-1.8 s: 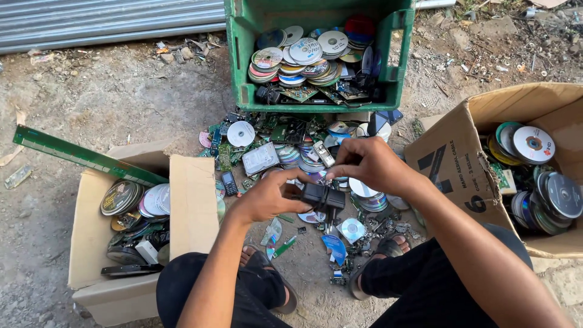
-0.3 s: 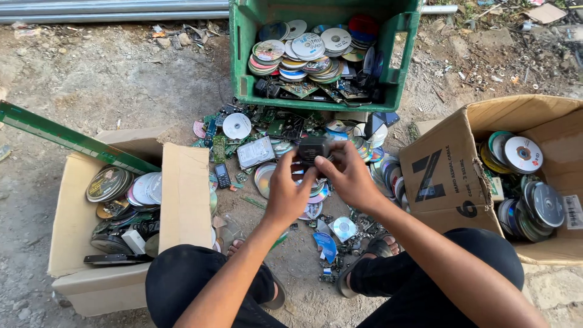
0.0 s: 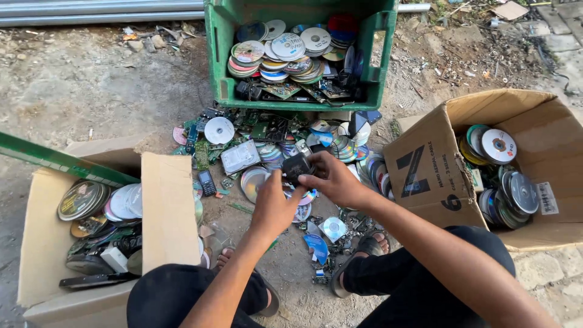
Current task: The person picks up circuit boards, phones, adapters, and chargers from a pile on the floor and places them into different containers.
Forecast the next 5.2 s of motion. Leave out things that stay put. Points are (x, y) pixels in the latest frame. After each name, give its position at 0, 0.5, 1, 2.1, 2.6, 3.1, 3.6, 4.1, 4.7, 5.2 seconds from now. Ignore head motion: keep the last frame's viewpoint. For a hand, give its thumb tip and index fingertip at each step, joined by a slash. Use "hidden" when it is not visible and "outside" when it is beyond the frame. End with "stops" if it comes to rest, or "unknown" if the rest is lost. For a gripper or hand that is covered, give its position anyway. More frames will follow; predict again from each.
black power adapter: (296, 168) (349, 101) (347, 98) (347, 91) stops
gold and white keypad phone: hidden (266, 188) (266, 188) (273, 187) (263, 137) (294, 136) (298, 136) (300, 144) (298, 141) (296, 139)
left hand: (302, 182)/(286, 169) (296, 265)/(295, 231) (309, 273)/(304, 258) (281, 247)/(275, 229) (272, 144)/(266, 142) (289, 144)/(287, 129) (296, 155)/(286, 128) (294, 155)/(289, 136) (294, 154)/(290, 140) (296, 159)/(289, 139)
right hand: (303, 174)/(309, 156) (353, 113)/(352, 101) (350, 105)/(355, 95) (270, 192)/(277, 197) (285, 153)/(288, 145) (304, 154)/(302, 143) (308, 149)/(304, 144) (310, 150)/(307, 152) (302, 160)/(300, 153) (302, 163)/(299, 156)

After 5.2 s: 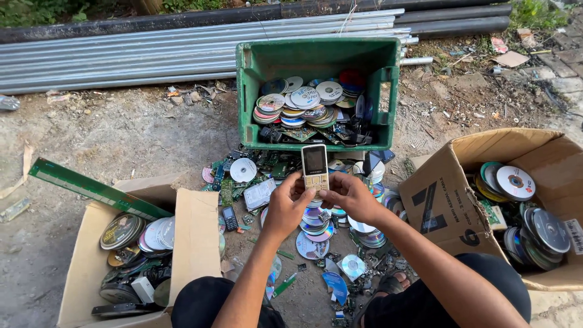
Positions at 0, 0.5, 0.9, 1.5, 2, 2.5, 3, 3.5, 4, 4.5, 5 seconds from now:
gold and white keypad phone: (315, 170) (318, 173) (303, 179) (312, 177) (493, 157) (491, 242) hidden hidden hidden hidden hidden
black keypad phone: (230, 218) (230, 218) (230, 218) (230, 218) (230, 218) (230, 218) (230, 218) (230, 218) (230, 218) (222, 212) (256, 229)
left hand: (315, 188)/(309, 171) (317, 192)/(308, 175) (311, 183)/(302, 173) (307, 191)/(300, 178) (327, 217)/(316, 188) (297, 214)/(282, 190) (286, 202)/(272, 178) (227, 174)/(212, 155) (180, 188)/(171, 181) unknown
right hand: (320, 192)/(318, 187) (323, 183)/(325, 193) (311, 207)/(311, 186) (320, 191)/(325, 181) (499, 164)/(501, 169) (505, 257)/(504, 259) (468, 168)/(468, 160) (338, 183)/(338, 177) (267, 225)/(269, 225) (222, 230)/(235, 223) (264, 237)/(269, 235)

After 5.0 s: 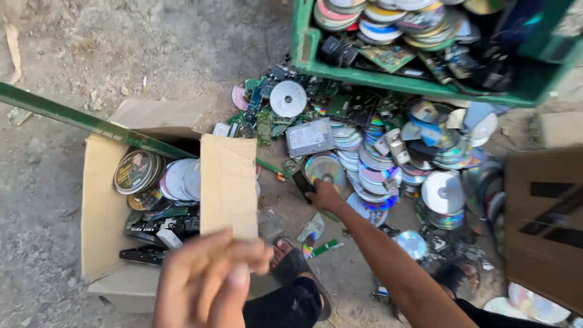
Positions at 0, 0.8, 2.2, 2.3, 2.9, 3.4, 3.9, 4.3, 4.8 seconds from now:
black keypad phone: (304, 186) (530, 245) (527, 234) (529, 235) (533, 241) (532, 241) (536, 251) (515, 251) (469, 244)
right hand: (310, 191)/(316, 187) (479, 230)/(476, 209) (470, 226)/(455, 211) (471, 228)/(457, 216) (478, 224)/(463, 226) (480, 230)/(460, 221) (488, 227)/(470, 226) (465, 226)/(462, 207) (430, 244)/(452, 217)

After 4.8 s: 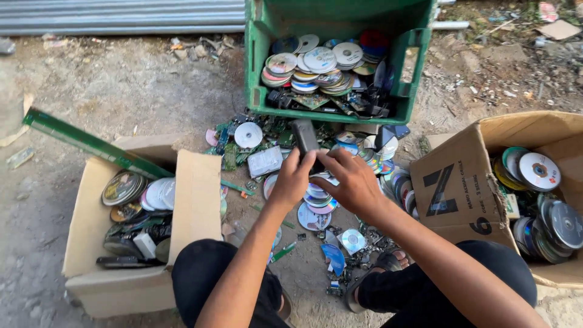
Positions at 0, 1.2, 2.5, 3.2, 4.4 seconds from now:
black keypad phone: (307, 145) (115, 234) hidden hidden hidden
silver keypad phone: hidden (311, 163) (331, 162) (332, 149) (324, 130)
left hand: (309, 146)/(312, 139) (129, 226)/(112, 234) (182, 250)/(175, 260) (266, 175)/(262, 155) (324, 150)/(325, 136)
right hand: (315, 177)/(319, 154) (330, 181)/(332, 176) (329, 174)/(340, 169) (346, 141)/(339, 130) (334, 154)/(334, 151)

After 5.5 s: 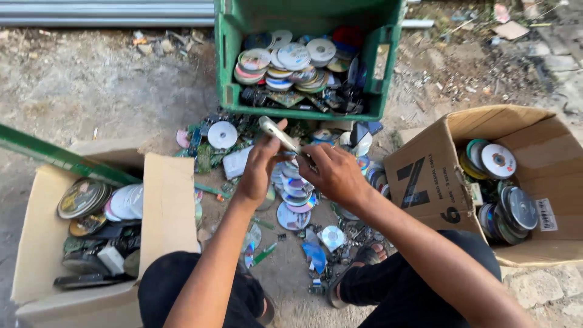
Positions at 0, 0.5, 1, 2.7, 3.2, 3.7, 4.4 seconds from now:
silver keypad phone: (281, 136) (291, 138) (299, 142) (341, 58) stops
gold keypad phone with red trim: hidden hidden hidden hidden hidden (304, 152) (323, 146)
left hand: (275, 140)/(285, 121) (295, 151)/(296, 138) (280, 155)/(285, 140) unknown
right hand: (297, 159)/(302, 153) (305, 154)/(305, 154) (305, 160)/(303, 135) (295, 140)/(293, 138) (304, 174)/(295, 163) (300, 167)/(300, 147) (333, 136)/(331, 118)

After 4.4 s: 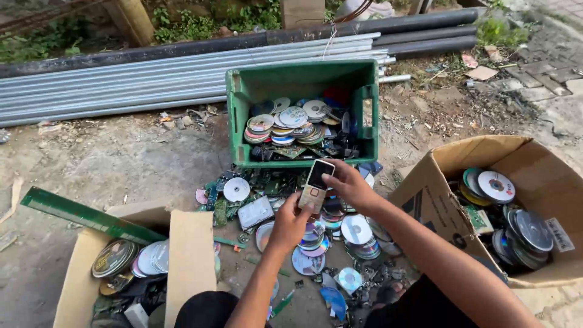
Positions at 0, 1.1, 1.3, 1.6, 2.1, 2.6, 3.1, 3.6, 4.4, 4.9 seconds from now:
gold keypad phone with red trim: (316, 186) (310, 190) (310, 190) (312, 191) (311, 194) (308, 195) (311, 189) (299, 188) (310, 197) (315, 197)
left hand: (310, 204)/(308, 195) (306, 202)/(306, 194) (306, 203)/(306, 194) (307, 205)/(308, 196) (307, 203)/(307, 198) (305, 201)/(307, 199) (308, 204)/(308, 196) (310, 203)/(301, 194) (318, 216)/(299, 187) (313, 217)/(305, 186)
right hand: (323, 176)/(320, 162) (319, 206)/(314, 196) (319, 206)/(314, 198) (318, 203)/(316, 202) (316, 202)/(317, 205) (313, 212)/(315, 208) (313, 210)/(311, 200) (310, 216)/(307, 197) (315, 206)/(313, 202) (311, 207)/(313, 199)

